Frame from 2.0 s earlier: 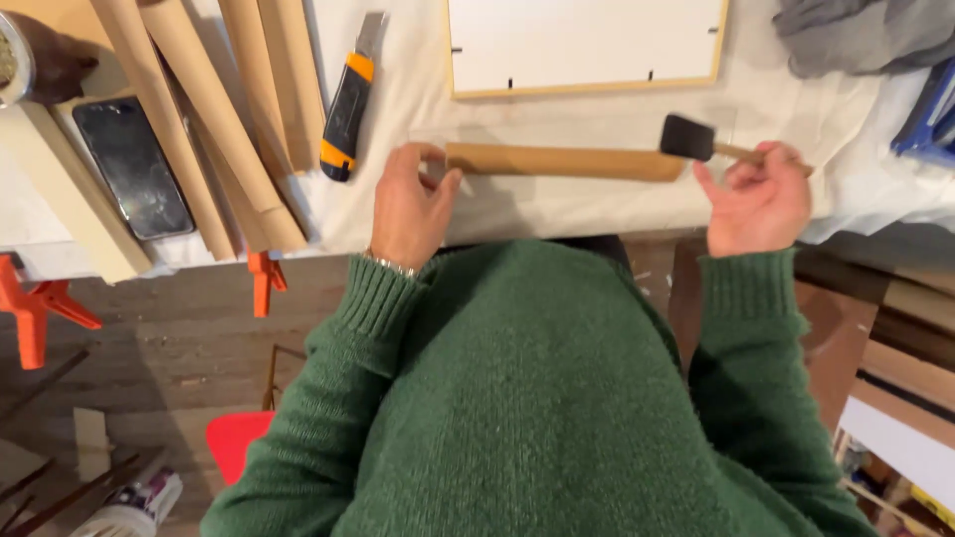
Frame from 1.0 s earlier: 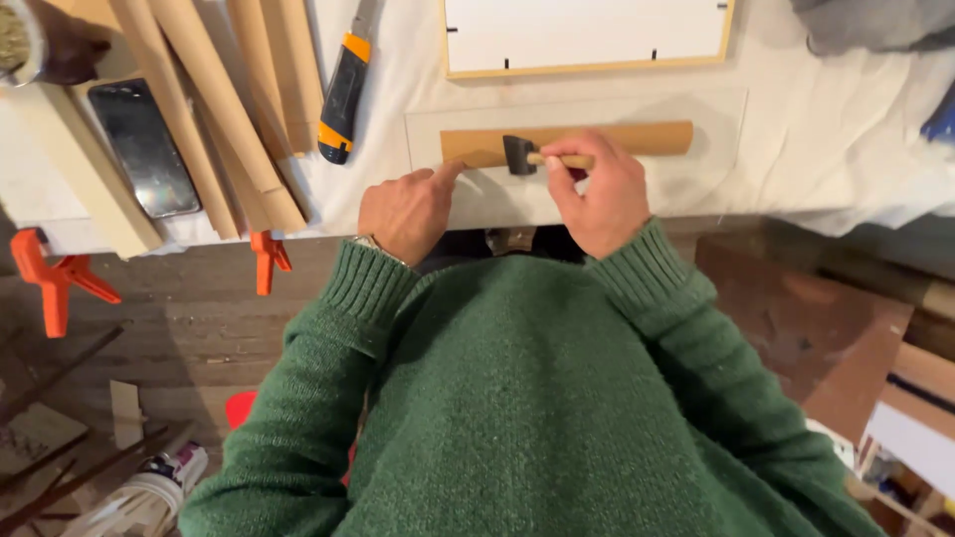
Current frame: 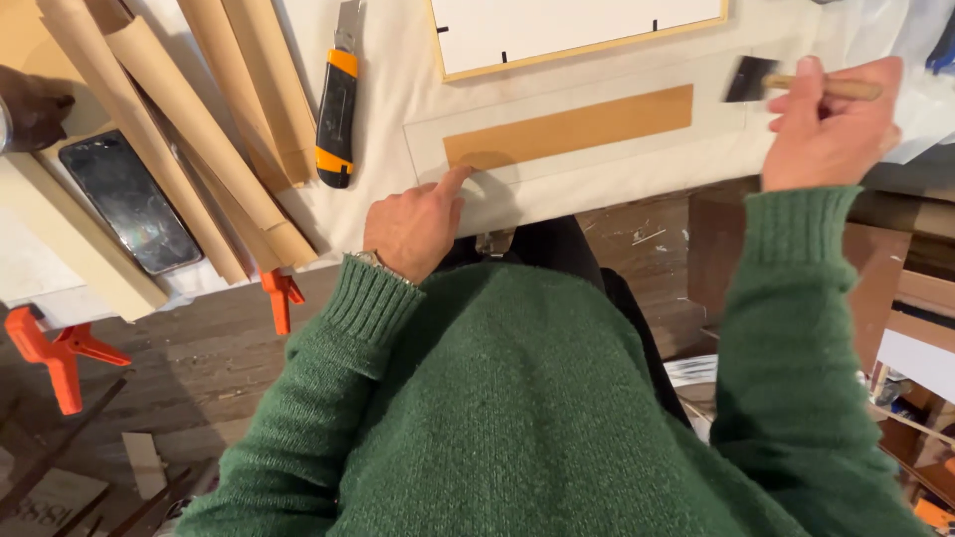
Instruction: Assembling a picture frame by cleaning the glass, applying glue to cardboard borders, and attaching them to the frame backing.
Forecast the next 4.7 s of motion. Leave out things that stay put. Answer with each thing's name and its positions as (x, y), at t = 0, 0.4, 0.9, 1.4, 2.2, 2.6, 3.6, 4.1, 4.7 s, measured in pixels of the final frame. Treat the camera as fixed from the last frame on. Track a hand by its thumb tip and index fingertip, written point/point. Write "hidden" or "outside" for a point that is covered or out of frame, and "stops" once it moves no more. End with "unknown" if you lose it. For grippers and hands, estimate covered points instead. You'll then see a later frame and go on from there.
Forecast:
black foam brush with wooden handle: (788, 84) (709, 109) (806, 115) (536, 174) (599, 114) (385, 178) (627, 145) (494, 143) outside
left hand: (456, 208)/(461, 173) (457, 208)/(462, 176) (458, 205)/(463, 172) (446, 235)/(449, 224) (416, 299)/(414, 291) (414, 297)/(413, 290) (422, 297)/(398, 306) (449, 281)/(421, 289) (573, 220)/(543, 237)
right hand: (792, 74)/(803, 90) (714, 98)/(713, 112) (808, 122)/(810, 134) (520, 171)/(550, 184) (608, 133)/(609, 119) (437, 194)/(421, 193) (650, 172)/(643, 150) (510, 167)/(494, 155) outside

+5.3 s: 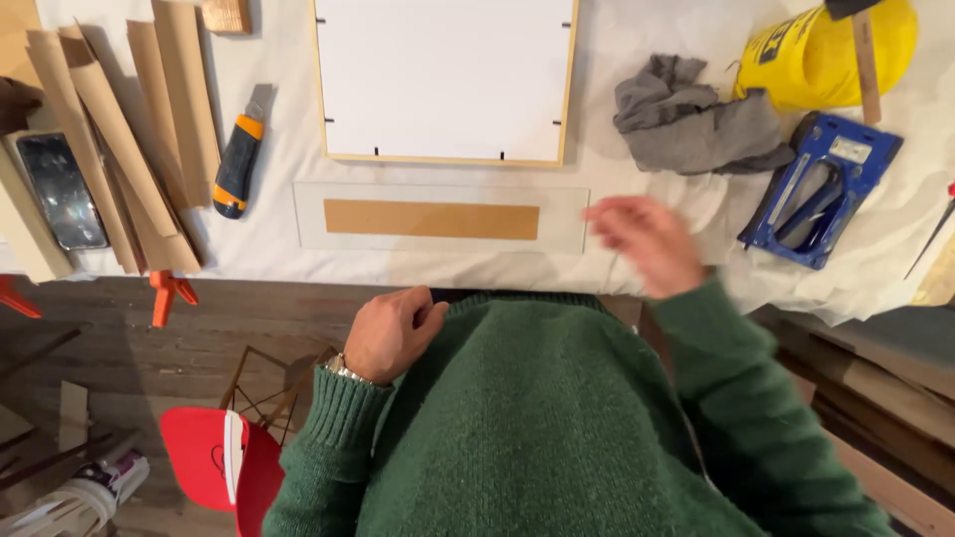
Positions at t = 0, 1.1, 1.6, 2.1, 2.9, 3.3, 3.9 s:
brown paper strip: (431, 219) (394, 237) (430, 155) (451, 158) (442, 153) stops
left hand: (442, 309)/(417, 321) (383, 284)/(362, 248) (315, 163)/(307, 162) (340, 158)/(324, 161) (413, 238)/(362, 172) (415, 237)/(364, 173) (395, 228)/(335, 169)
right hand: (618, 212)/(610, 204) (445, 255)/(443, 247) (558, 148)/(563, 148) (569, 157)/(575, 160) (573, 150)/(579, 153) stops

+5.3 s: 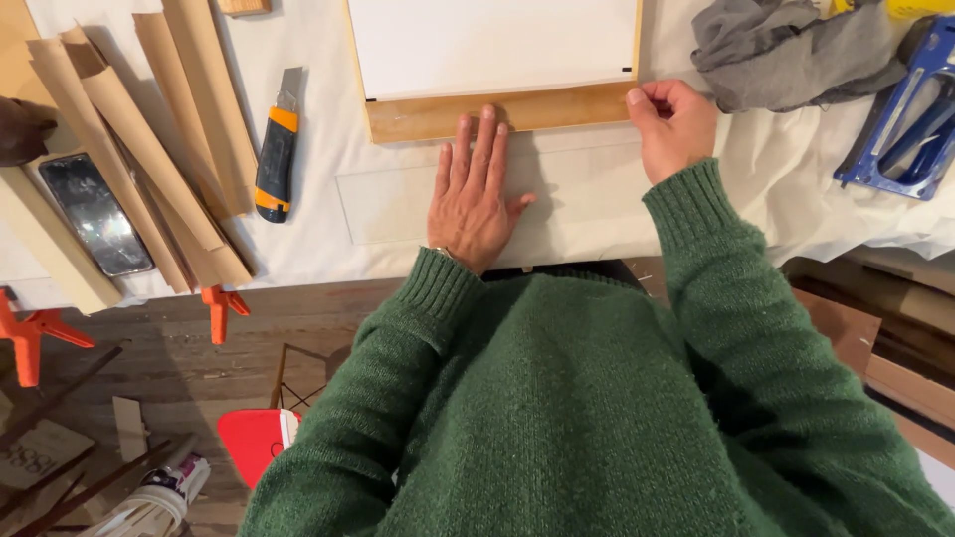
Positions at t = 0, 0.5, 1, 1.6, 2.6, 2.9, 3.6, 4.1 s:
brown paper strip: (503, 112) (509, 108) (511, 110) (576, 101) stops
gray cloth rag: (788, 57) (788, 57) (788, 57) (772, 65) (740, 152) (729, 213) (765, 251) (932, 276)
left hand: (535, 195)/(498, 122) (613, 204)/(596, 122) (469, 201)/(415, 147) (467, 228)/(425, 185) (714, 141)/(708, 134) (712, 197)/(731, 179) (792, 292)/(828, 208) outside
right hand: (634, 92)/(638, 98) (626, 106)/(655, 94) (624, 113)/(654, 102) (743, 126)/(772, 52) (828, 230)/(787, 256) (841, 210)/(790, 180) (841, 310)/(843, 301) outside

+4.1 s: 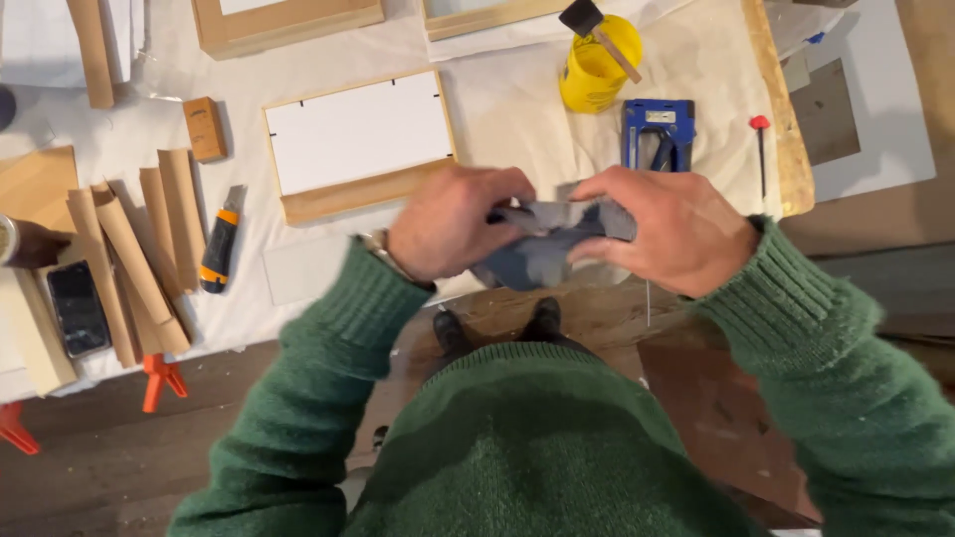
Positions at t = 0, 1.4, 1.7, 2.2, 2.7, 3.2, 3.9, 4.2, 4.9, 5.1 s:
gray cloth rag: (549, 242) (536, 285) (518, 249) (504, 268) (527, 283) (501, 281) (491, 270) (480, 276) (463, 187) (324, 225)
left hand: (528, 230)/(522, 202) (450, 312)/(433, 261) (436, 316)/(420, 259) (459, 294)/(482, 290) (497, 289)/(485, 248) (477, 312)/(468, 269) (482, 273)/(489, 280) (453, 281)/(469, 281) (276, 154)/(278, 172) (279, 151)/(284, 166)
right hand: (583, 239)/(592, 190) (633, 239)/(632, 207) (618, 266)/(608, 217) (562, 270)/(571, 253) (589, 237)/(551, 236) (545, 293)/(530, 270) (496, 309)/(492, 245) (476, 292)/(477, 256) (437, 192)/(454, 175) (348, 213)/(352, 189)

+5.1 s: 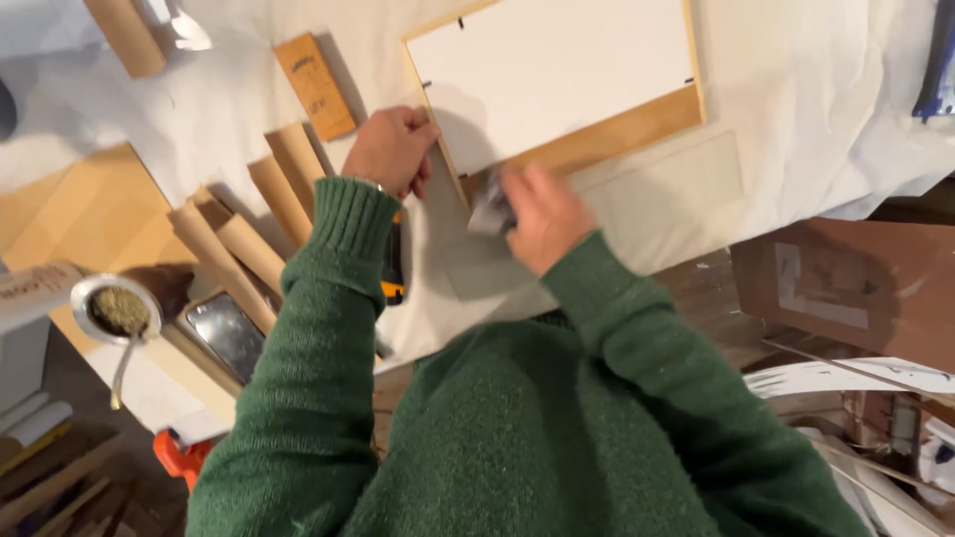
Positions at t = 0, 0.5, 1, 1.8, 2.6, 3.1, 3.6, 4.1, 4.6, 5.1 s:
brown paper strip: (589, 146) (589, 146) (589, 146) (589, 146) (589, 146) (589, 146) (589, 146) (580, 171) (623, 152) outside
gray cloth rag: (492, 206) (652, 120) (563, 163) (455, 217) (863, 116) stops
wooden picture frame with white backing: (557, 82) (557, 82) (557, 82) (557, 82) (557, 82) (557, 82) (557, 82) (563, 98) (566, 88) (576, 55)
left hand: (434, 125)/(437, 143) (431, 130)/(433, 150) (429, 130)/(432, 155) (428, 134)/(430, 155) (429, 134)/(437, 151) (427, 136)/(434, 154) (433, 139)/(438, 160) (537, 7)/outside (591, 14)/outside (597, 187)/(581, 148)
right hand: (539, 195)/(540, 161) (636, 154)/(656, 122) (595, 168)/(604, 140) (490, 228)/(471, 189) (645, 172)/(658, 160) (480, 221)/(482, 221) (682, 152)/(688, 150) (584, 220)/(564, 228) (594, 214)/(583, 209) outside

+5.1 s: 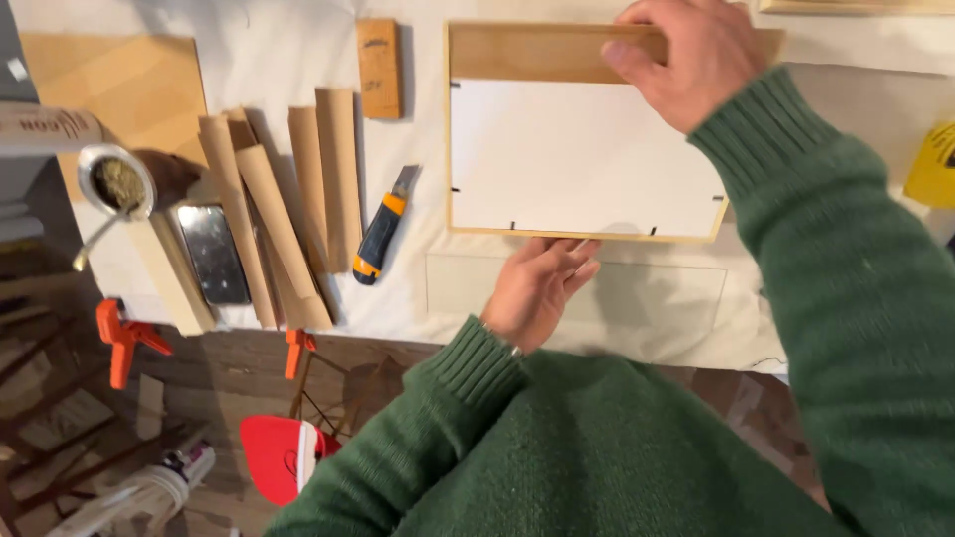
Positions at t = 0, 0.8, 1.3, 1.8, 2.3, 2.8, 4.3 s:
wooden picture frame with white backing: (597, 131) (578, 144) stops
brown paper strip: (239, 221) (239, 221) (239, 221) (239, 221) (224, 223) (216, 203) (564, 287)
left hand: (562, 255)/(568, 213) (316, 277)/(300, 278) (238, 262)/(218, 252) (143, 397)/(143, 390) (166, 439)/(167, 433) (148, 396)/(144, 387) (485, 334)/(492, 313)
right hand: (614, 55)/(633, 30) (631, 182)/(626, 184) (474, 395)/(446, 374) (251, 383)/(236, 367) (249, 339)/(245, 333) (240, 336)/(239, 331) (646, 304)/(661, 301)

